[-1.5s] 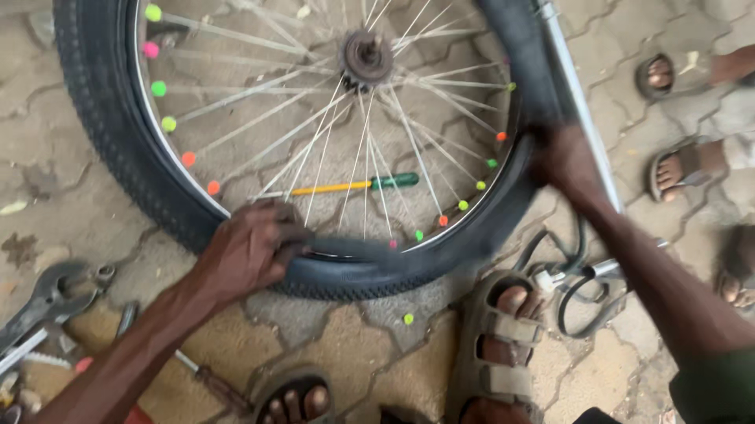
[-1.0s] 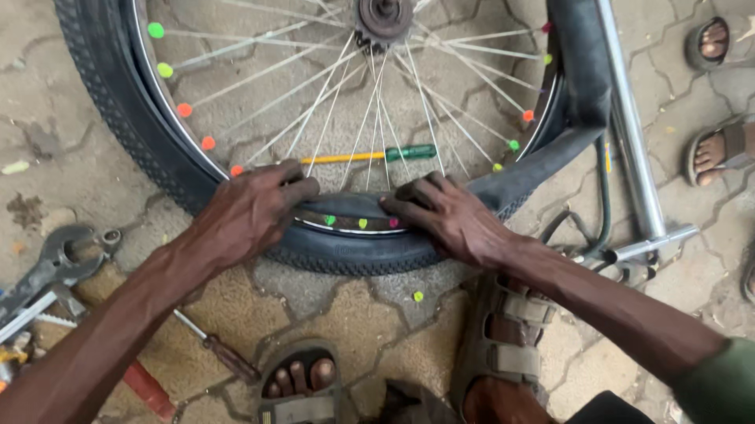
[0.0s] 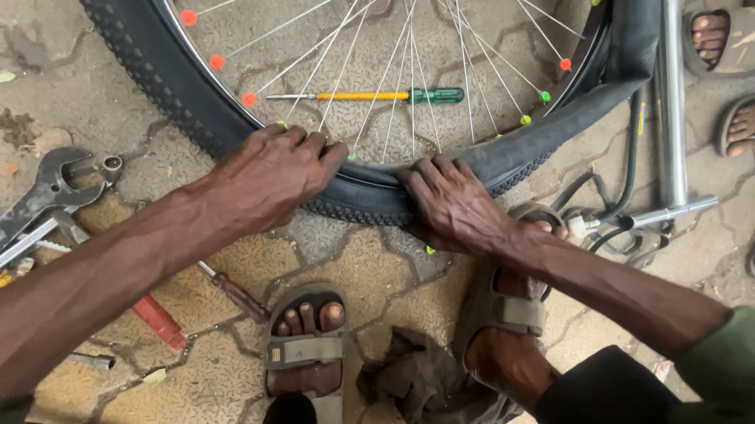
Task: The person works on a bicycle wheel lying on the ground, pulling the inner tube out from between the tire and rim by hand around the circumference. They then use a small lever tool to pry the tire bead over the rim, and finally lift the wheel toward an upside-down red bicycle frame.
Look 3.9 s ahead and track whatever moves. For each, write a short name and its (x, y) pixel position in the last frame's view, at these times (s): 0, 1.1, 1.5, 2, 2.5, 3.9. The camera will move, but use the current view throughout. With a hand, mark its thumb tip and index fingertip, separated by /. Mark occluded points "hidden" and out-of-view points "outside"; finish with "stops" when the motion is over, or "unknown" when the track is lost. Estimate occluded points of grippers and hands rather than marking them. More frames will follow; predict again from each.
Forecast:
bicycle wheel with black tire and colored spoke beads: (377, 59) (374, 71) (364, 67) (371, 55) (365, 50) (373, 57)
dark gray rubber inner tube: (554, 127) (585, 129) (539, 114) (541, 160) (475, 164) (556, 115)
left hand: (283, 165)/(332, 144) (229, 182)/(256, 127) (288, 134)/(234, 69) (355, 203)/(387, 165) (316, 181)/(350, 164) (301, 199)/(324, 175)
right hand: (411, 223)/(405, 172) (430, 197)/(420, 158) (474, 150)/(450, 123) (572, 56)/(620, 11) (500, 157)/(507, 131) (401, 229)/(388, 184)

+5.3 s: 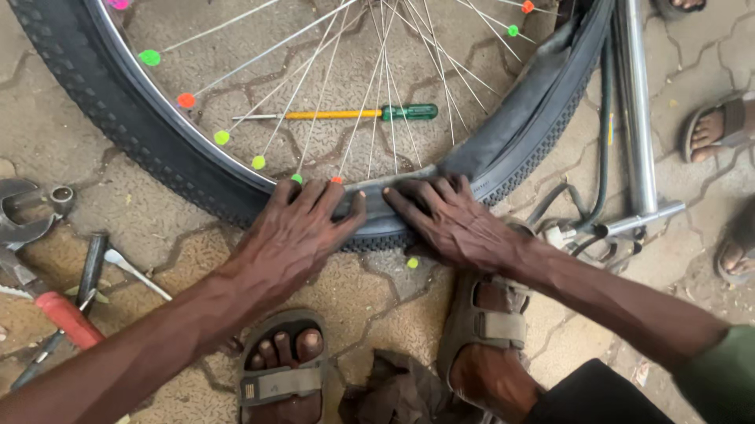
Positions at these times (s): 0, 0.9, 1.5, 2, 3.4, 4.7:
bicycle wheel with black tire and colored spoke beads: (336, 71) (340, 60) (348, 61) (341, 65) (369, 35) (367, 24)
dark gray rubber inner tube: (490, 139) (511, 126) (361, 187) (349, 198) hidden hidden
left hand: (321, 234)/(354, 199) (318, 234)/(332, 237) (260, 222)/(249, 129) (283, 211)/(299, 188) (206, 126)/(54, 90) (187, 120)/(56, 87)
right hand: (419, 242)/(393, 190) (400, 245)/(384, 213) (449, 194)/(424, 158) (407, 257)/(389, 191) (270, 226)/(282, 163) (291, 182)/(302, 162)

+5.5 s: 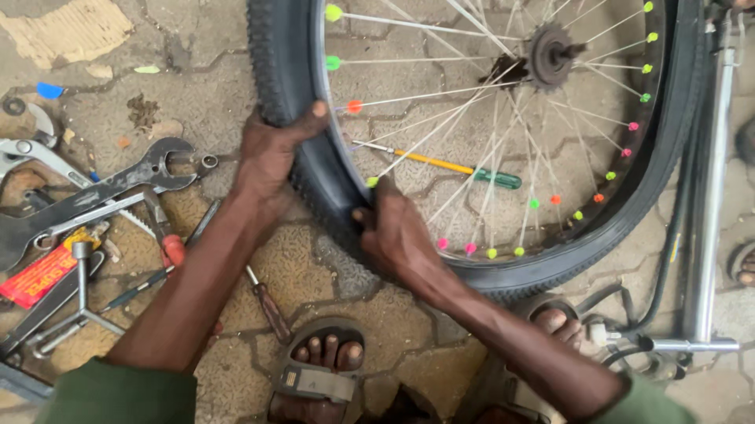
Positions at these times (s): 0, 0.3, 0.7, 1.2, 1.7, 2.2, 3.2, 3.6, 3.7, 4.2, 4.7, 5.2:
bicycle wheel with black tire and colored spoke beads: (501, 100) (495, 100) (493, 102) (495, 99) (496, 101) (501, 97) (499, 93) (500, 87) stops
left hand: (326, 117)/(314, 105) (309, 90)/(289, 71) (306, 58)/(284, 35) (305, 22)/(277, 12) (321, 107)/(291, 91) (331, 128)/(306, 112) (337, 165)/(317, 154) (332, 154)/(326, 141) (330, 151)/(327, 139) (321, 133)/(273, 112) (333, 155)/(305, 148) (328, 157)/(324, 145)
right hand: (362, 212)/(372, 203) (360, 224)/(373, 185) (377, 233)/(383, 216) (359, 236)/(369, 196) (372, 238)/(370, 215) (340, 201)/(350, 184) (348, 202)/(343, 171) (337, 186)/(336, 161) (334, 184)/(336, 160) (333, 188)/(353, 143) (333, 188)/(336, 172) (328, 186)/(333, 173)

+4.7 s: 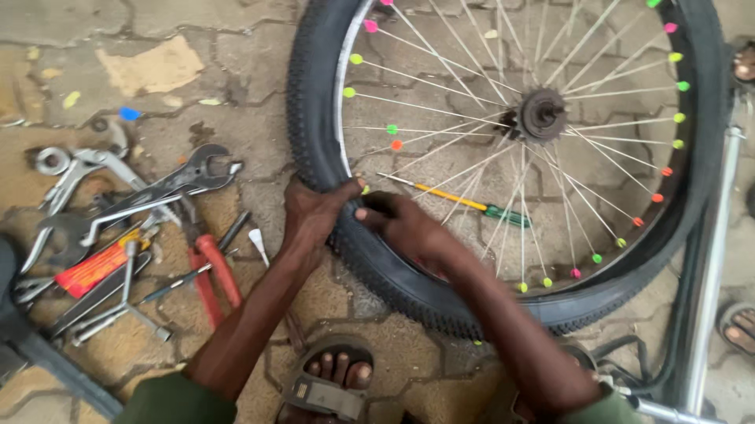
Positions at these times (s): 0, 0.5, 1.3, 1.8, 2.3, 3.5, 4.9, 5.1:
left hand: (359, 184)/(334, 176) (355, 185)/(352, 174) (343, 184)/(339, 173) (348, 189)/(328, 175) (348, 164)/(317, 143) (335, 165)/(329, 160) (360, 208)/(360, 199) (361, 205)/(364, 197)
right hand: (356, 213)/(359, 200) (351, 211)/(357, 200) (346, 218)/(358, 202) (346, 215)/(359, 196) (343, 261)/(372, 218) (377, 196)/(366, 183) (371, 240)/(375, 232) (366, 236)/(373, 228)

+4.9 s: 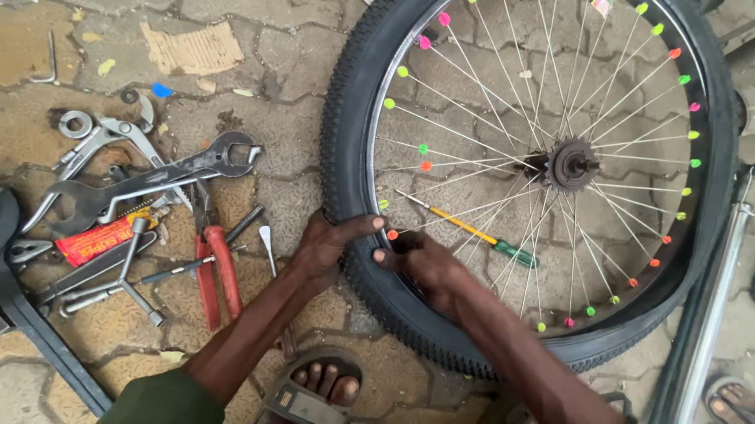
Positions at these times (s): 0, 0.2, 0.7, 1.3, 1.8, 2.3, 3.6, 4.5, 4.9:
left hand: (376, 223)/(375, 213) (376, 220)/(380, 212) (373, 212)/(351, 202) (374, 139)/(338, 131) (376, 79)/(321, 58) (367, 170)/(356, 172) (370, 127)/(332, 113) (376, 164)/(354, 138) (372, 108)/(317, 78)
right hand: (378, 255)/(382, 246) (375, 251)/(381, 243) (360, 252)/(367, 237) (365, 250)/(379, 245) (375, 297)/(400, 254) (374, 251)/(393, 229) (382, 267)/(396, 241) (359, 220)/(374, 212) (367, 244)/(391, 213)

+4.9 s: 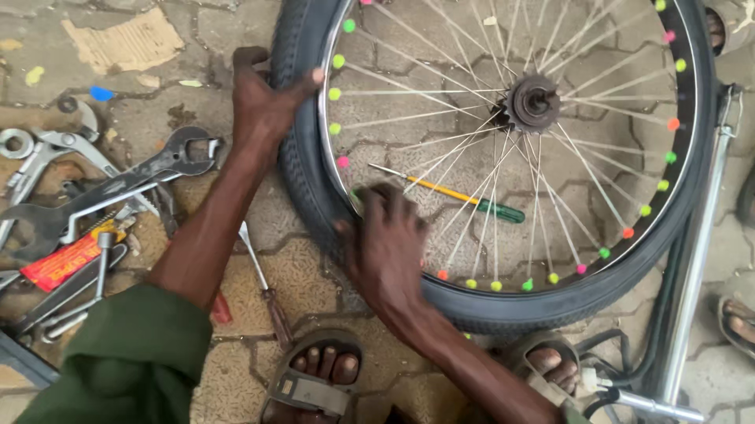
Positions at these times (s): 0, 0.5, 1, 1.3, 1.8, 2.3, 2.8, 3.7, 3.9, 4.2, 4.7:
left hand: (329, 81)/(267, 56) (345, 168)/(323, 147) (343, 152)/(330, 131) (333, 136)/(295, 112) (342, 160)/(329, 155) (348, 185)/(278, 128) (305, 221)/(338, 201) (296, 182)/(320, 176) (300, 201)/(342, 184) (301, 237)/(359, 200) (318, 152)/(288, 144)
right hand: (346, 224)/(366, 189) (354, 212)/(357, 202) (339, 200)/(358, 196) (328, 234)/(358, 182) (336, 276)/(368, 205) (345, 285)/(370, 216) (368, 291)/(370, 211) (348, 276)/(362, 209) (344, 284)/(373, 217) (347, 287)/(378, 227) (359, 243)/(377, 223)

